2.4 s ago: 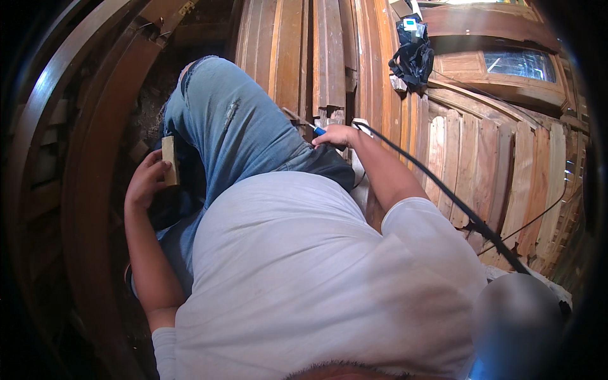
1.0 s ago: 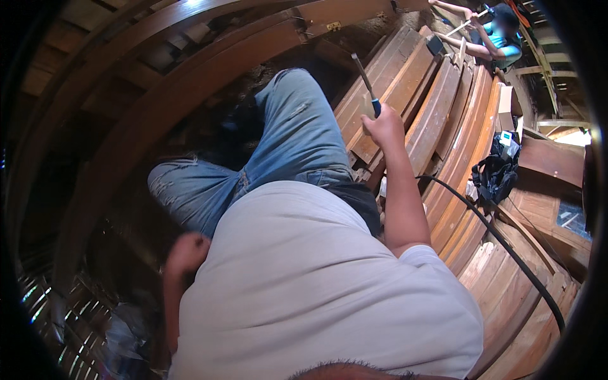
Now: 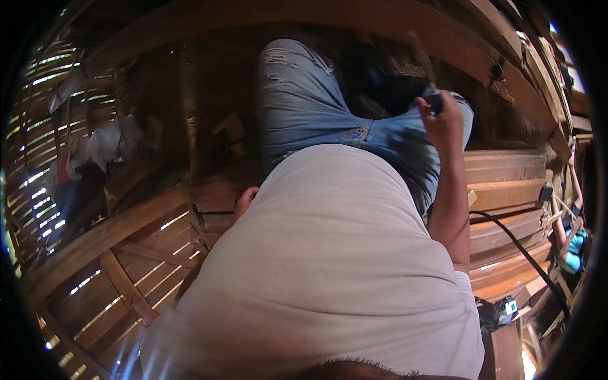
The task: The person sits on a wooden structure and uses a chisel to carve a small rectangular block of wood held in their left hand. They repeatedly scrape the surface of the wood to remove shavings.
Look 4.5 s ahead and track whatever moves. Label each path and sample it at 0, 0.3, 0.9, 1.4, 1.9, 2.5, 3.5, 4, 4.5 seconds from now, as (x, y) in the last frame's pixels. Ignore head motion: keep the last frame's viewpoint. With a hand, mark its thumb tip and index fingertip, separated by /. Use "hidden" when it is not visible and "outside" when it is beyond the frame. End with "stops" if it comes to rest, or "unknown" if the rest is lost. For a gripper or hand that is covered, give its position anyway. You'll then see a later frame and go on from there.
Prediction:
blue-handled chisel: (431, 85) (307, 113) (286, 125) (379, 123) (436, 243) (429, 265) (427, 268) (432, 253) (468, 201)
dark blue waist bag with strap: hidden hidden hidden (401, 222) (422, 246) (421, 261) (432, 263) stops
left hand: (264, 195)/(261, 186) (268, 192)/(265, 177) (258, 181)/(259, 174) (286, 88)/(285, 86) (512, 30)/(520, 43) (528, 64)/(532, 77) (447, 186)/(448, 184) (435, 199)/(438, 198) (442, 198)/(448, 189)
right hand: (418, 101)/(431, 97) (317, 137)/(319, 123) (304, 149)/(306, 130) (376, 155)/(383, 142) (404, 238)/(419, 248) (398, 263)/(414, 266) (409, 262)/(411, 269) (422, 248)/(419, 259) (450, 197)/(459, 208)

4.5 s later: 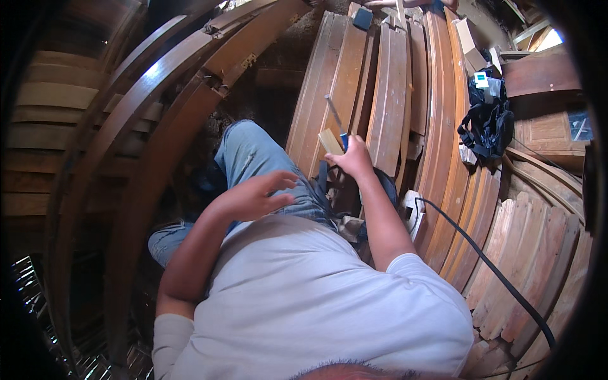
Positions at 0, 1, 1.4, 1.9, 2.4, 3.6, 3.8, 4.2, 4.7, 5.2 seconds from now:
small rectangular wood block: (331, 143) (334, 150) (327, 153) (332, 150) (331, 158) (324, 151) (324, 154) (324, 152) (325, 165) (329, 159)
blue-handled chisel: (342, 132) (350, 147) (338, 148) (356, 138) (357, 149) (346, 197) (342, 203) (342, 202) (335, 206) (341, 200)
left hand: (290, 200)/(294, 181) (179, 178)/(181, 155) (214, 182)/(220, 161) (302, 170)/(306, 138) (321, 176)/(330, 126) (323, 150)/(329, 128) (320, 156)/(326, 135) (318, 152)/(316, 126) (308, 183)/(312, 163) (325, 175)/(315, 154)
right hand: (330, 155)/(347, 144) (347, 168)/(355, 157) (338, 168)/(346, 159) (329, 149)/(330, 152) (333, 161)/(337, 164) (345, 210)/(348, 190) (340, 217)/(344, 198) (339, 214)/(343, 194) (337, 219)/(335, 201) (340, 209)/(340, 192)

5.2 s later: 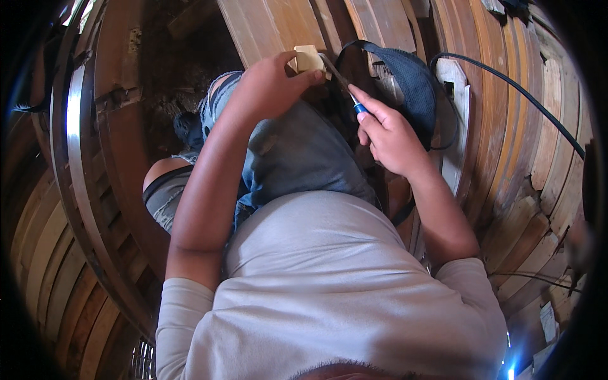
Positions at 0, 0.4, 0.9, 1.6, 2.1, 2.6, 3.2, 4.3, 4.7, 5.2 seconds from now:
small rectangular wood block: (309, 61) (307, 58) (302, 44) (311, 26) (324, 41) (326, 37) (329, 37) (329, 38) stops
blue-handled chisel: (355, 101) (351, 91) (419, 174) (349, 50) (355, 60) (356, 52) (359, 47) (354, 42) (354, 45) (344, 39)
left hand: (317, 79)/(292, 57) (315, 74)/(295, 52) (293, 32)/(296, 33) (307, 33)/(317, 30) (320, 45)/(328, 46) (322, 37)/(333, 44) (325, 35)/(338, 44) (325, 36)/(341, 43) (319, 37)/(335, 42) (322, 37)/(331, 41)
right hand: (360, 115)/(350, 89) (357, 105)/(345, 82) (409, 180)/(409, 183) (353, 57)/(344, 32) (360, 72)/(349, 45) (361, 61)/(350, 38) (364, 54)/(353, 35) (360, 49)/(351, 33) (360, 54)/(350, 38) (353, 48)/(342, 31)

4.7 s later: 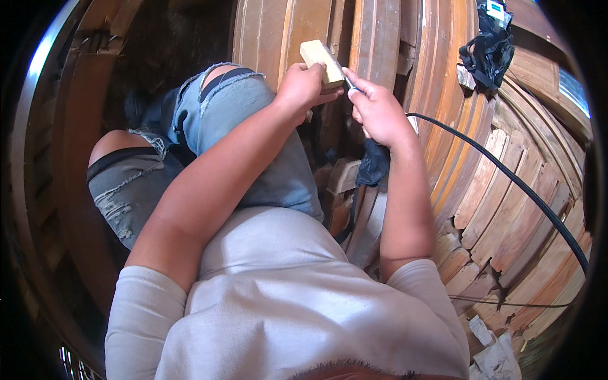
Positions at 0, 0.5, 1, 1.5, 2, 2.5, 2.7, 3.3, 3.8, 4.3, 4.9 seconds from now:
small rectangular wood block: (322, 64) (318, 64) (316, 69) (311, 66) (310, 67) (306, 58) (312, 64) (312, 64) (312, 66) (317, 66) (318, 67)
blue-handled chisel: (348, 83) (339, 73) (346, 94) (337, 82) (339, 86) (334, 77) (340, 83) (335, 83) (381, 90) (354, 94) (343, 89)
left hand: (319, 63)/(326, 72) (318, 64)/(320, 69) (312, 67)/(295, 51) (310, 65)/(290, 51) (309, 65)/(295, 53) (305, 60)/(292, 47) (308, 62)/(294, 47) (309, 63)/(293, 51) (316, 63)/(300, 51) stops
right hand: (352, 93)/(345, 74) (345, 84)/(338, 65) (348, 106)/(345, 85) (345, 97)/(339, 79) (350, 100)/(341, 82) (343, 92)/(335, 75) (348, 92)/(340, 76) (343, 93)/(338, 77) (390, 106)/(385, 82) (365, 105)/(360, 86) (350, 101)/(345, 81)

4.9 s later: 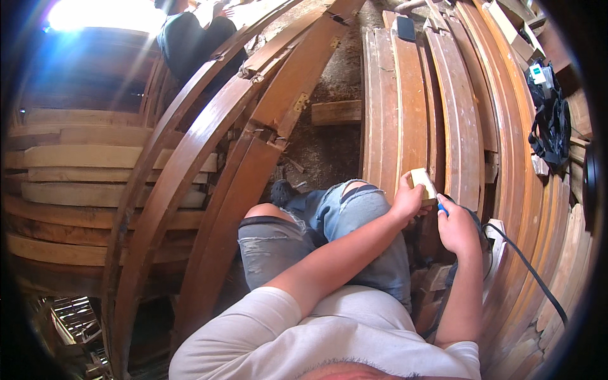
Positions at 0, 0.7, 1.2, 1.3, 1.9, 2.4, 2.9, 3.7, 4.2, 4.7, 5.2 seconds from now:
right hand: (442, 211)/(440, 196) (439, 218)/(438, 202) (440, 219)/(438, 204) (439, 217)/(438, 201) (436, 216)/(435, 200) (437, 214)/(436, 199) (438, 216)/(437, 201) (437, 217)/(436, 202) (438, 219)/(437, 203) (433, 222)/(435, 204) (433, 221)/(434, 203)

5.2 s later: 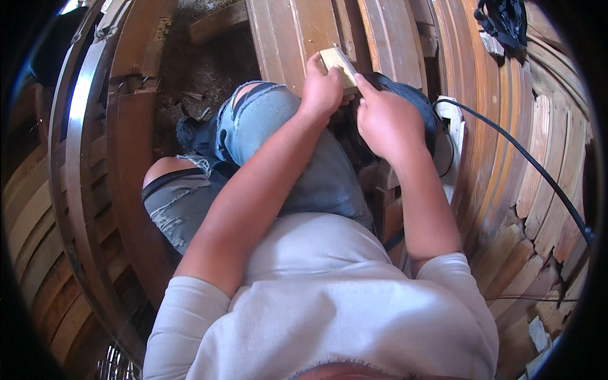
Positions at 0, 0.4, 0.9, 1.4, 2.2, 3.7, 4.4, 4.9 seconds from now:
small rectangular wood block: (339, 70) (340, 72) (315, 43) (318, 49) (323, 45) (327, 42) (334, 60) (340, 60)
blue-handled chisel: (358, 79) (364, 88) (363, 86) (345, 75) (345, 78) (348, 68) (368, 81) (369, 68)
left hand: (338, 66)/(317, 55) (343, 67)/(321, 58) (316, 57)/(293, 28) (317, 72)/(315, 36) (322, 71)/(316, 36) (327, 69)/(322, 45) (337, 79)/(323, 52) (348, 77)/(329, 54)
right hand: (367, 107)/(363, 85) (369, 114)/(366, 91) (364, 114)/(364, 85) (345, 103)/(346, 74) (344, 108)/(345, 79) (349, 98)/(348, 71) (382, 98)/(374, 78) (386, 81)/(377, 69)

